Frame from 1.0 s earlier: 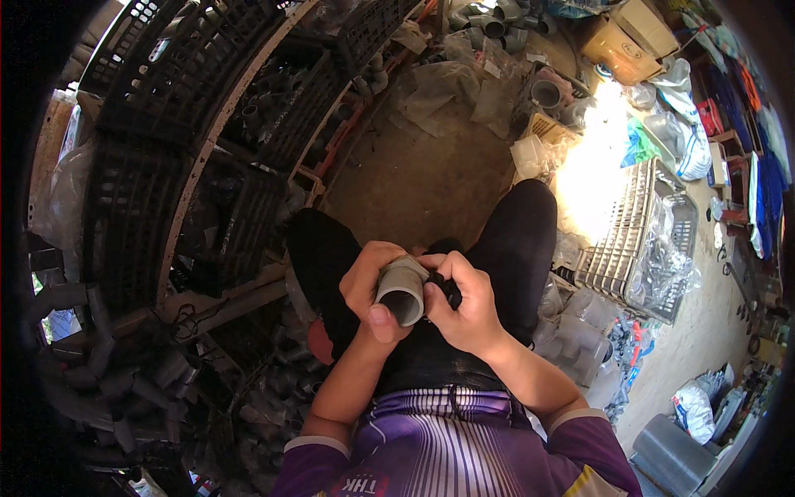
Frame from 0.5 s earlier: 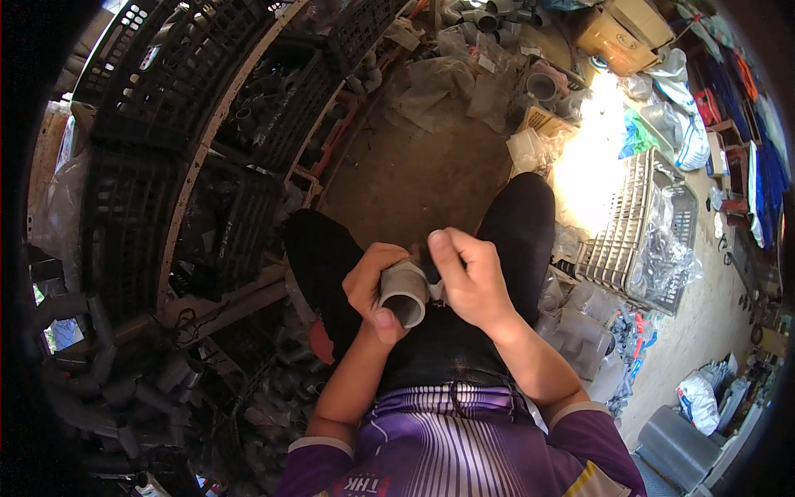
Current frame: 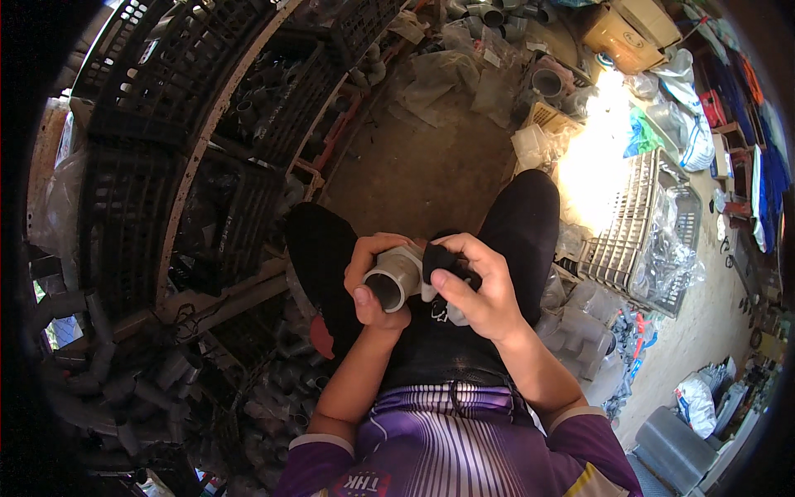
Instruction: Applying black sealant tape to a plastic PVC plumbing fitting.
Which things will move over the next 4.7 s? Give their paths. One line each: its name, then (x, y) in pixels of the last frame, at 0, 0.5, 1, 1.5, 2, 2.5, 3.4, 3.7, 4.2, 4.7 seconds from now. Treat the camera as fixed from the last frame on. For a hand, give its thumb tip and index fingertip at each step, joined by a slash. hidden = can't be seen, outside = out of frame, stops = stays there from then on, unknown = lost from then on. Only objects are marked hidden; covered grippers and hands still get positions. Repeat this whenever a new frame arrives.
gray PVC pipe fitting: (393, 278) (440, 304) (418, 265) (416, 275) (429, 295) (402, 266) (410, 284) (430, 303) (381, 267) (403, 286)
black cloth with white markings: (447, 270) (458, 243) (485, 267) (470, 271) (468, 265) (442, 266) (455, 274) (447, 264) (476, 260) (451, 262)
left hand: (356, 287)/(402, 244) (444, 328)/(430, 264) (408, 292)/(407, 232) (398, 296)/(411, 237) (418, 301)/(430, 259) (336, 255)/(407, 231) (395, 265)/(412, 254) (421, 276)/(420, 274) (343, 221)/(386, 235) (369, 245)/(400, 247)
right hand: (435, 272)/(435, 265) (449, 239)/(455, 249) (468, 259)/(470, 253) (444, 275)/(450, 253) (443, 269)/(454, 270) (439, 262)/(440, 254) (432, 271)/(442, 259) (426, 267)/(435, 253) (457, 259)/(467, 254) (421, 261)/(436, 252)

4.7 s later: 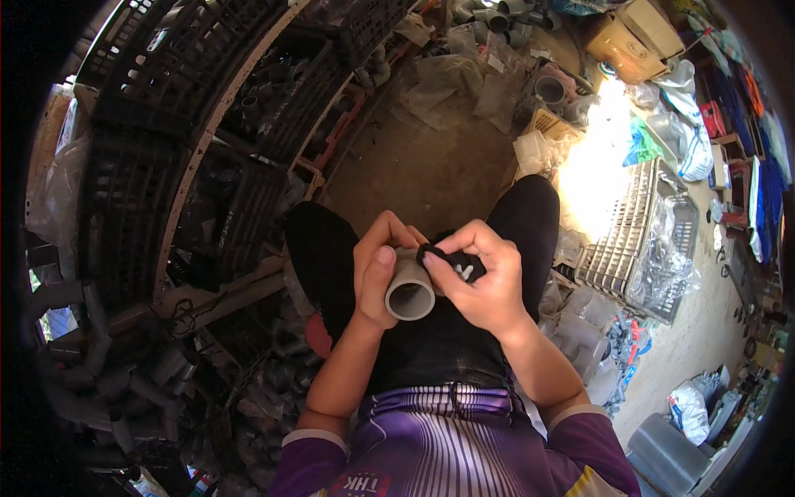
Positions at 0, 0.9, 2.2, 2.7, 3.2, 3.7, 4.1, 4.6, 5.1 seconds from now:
gray PVC pipe fitting: (409, 286) (398, 270) (407, 283) (407, 283) (416, 286) (428, 298) (414, 295) (428, 306) (417, 299)
black cloth with white markings: (456, 263) (452, 282) (457, 267) (483, 252) (468, 270) (462, 265) (465, 242) (481, 305) (490, 287)
left hand: (378, 244)/(406, 247) (345, 223)/(399, 237) (380, 263)/(401, 248) (369, 252)/(416, 250) (352, 254)/(422, 251) (366, 254)/(427, 271) (339, 241)/(423, 269) (374, 248)/(436, 280) (323, 240)/(424, 264)
right hand: (427, 261)/(442, 253) (428, 288)/(439, 276) (427, 264)/(446, 261) (464, 234)/(475, 235) (450, 263)/(460, 257) (436, 273)/(441, 257) (446, 290)/(436, 273) (451, 296)/(435, 288) (472, 281)/(468, 270)

